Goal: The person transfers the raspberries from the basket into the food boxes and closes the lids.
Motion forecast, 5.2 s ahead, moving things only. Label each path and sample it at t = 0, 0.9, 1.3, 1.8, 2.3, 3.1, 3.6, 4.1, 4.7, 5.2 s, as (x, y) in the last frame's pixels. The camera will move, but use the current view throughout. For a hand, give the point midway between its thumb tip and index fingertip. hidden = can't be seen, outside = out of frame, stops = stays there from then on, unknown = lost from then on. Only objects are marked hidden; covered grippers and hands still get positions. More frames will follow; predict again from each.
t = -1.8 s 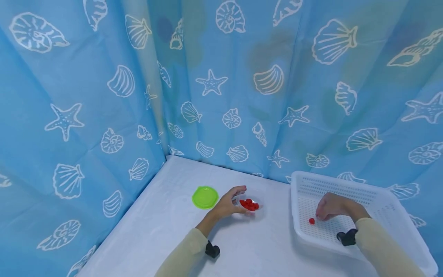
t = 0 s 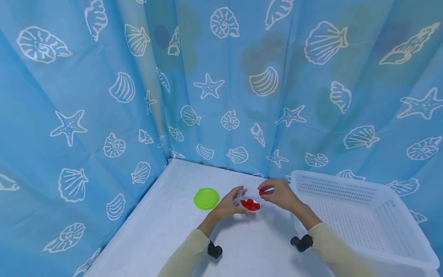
red raspberry: (261, 192) (253, 200) hidden hidden hidden hidden hidden hidden hidden hidden
red raspberry: (312, 219) (312, 219) (312, 219) (312, 219) (312, 219) (312, 219) (312, 219) (312, 222) (308, 216) (305, 196)
right hand: (261, 192) (253, 199) (253, 199) (268, 189) (295, 187) (309, 199) (309, 210) (307, 214) (307, 211) (303, 193)

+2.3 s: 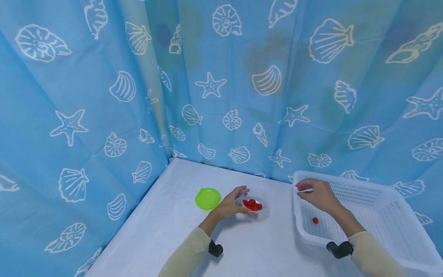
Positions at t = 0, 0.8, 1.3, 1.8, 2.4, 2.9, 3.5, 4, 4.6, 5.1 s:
red raspberry: (315, 220) (315, 220) (315, 220) (314, 223) (311, 217) (308, 197) (296, 184) (272, 184) (257, 191) (254, 195)
right hand: (297, 188) (312, 199) (311, 211) (310, 215) (309, 212) (305, 194) (295, 182) (272, 182) (258, 189) (255, 191)

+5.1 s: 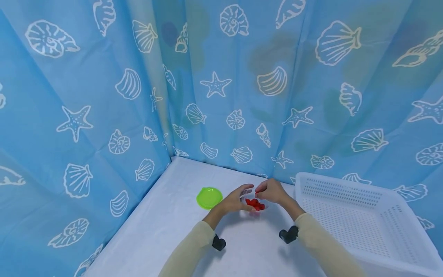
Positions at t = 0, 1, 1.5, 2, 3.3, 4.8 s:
clear round food box: (255, 204) (255, 204) (254, 203) (256, 202) (240, 197) (242, 197)
left hand: (256, 195) (256, 195) (256, 194) (252, 188) (234, 185) (201, 182)
right hand: (257, 191) (258, 191) (263, 188) (271, 191) (255, 189) (218, 200)

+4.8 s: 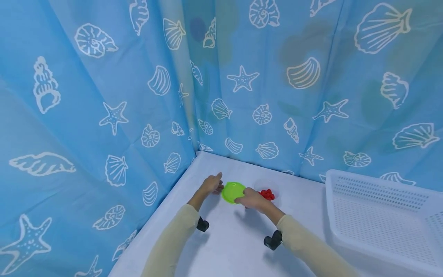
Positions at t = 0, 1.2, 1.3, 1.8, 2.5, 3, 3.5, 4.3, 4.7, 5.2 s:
green round lid: (233, 192) (231, 195) (230, 194) (237, 183) (264, 178) (271, 186) (268, 189) stops
left hand: (225, 177) (226, 185) (225, 183) (230, 177) (256, 172) (261, 180) stops
right hand: (242, 195) (243, 189) (244, 188) (252, 179) (278, 172) (285, 178) (283, 182) (282, 183) (282, 184) (282, 188)

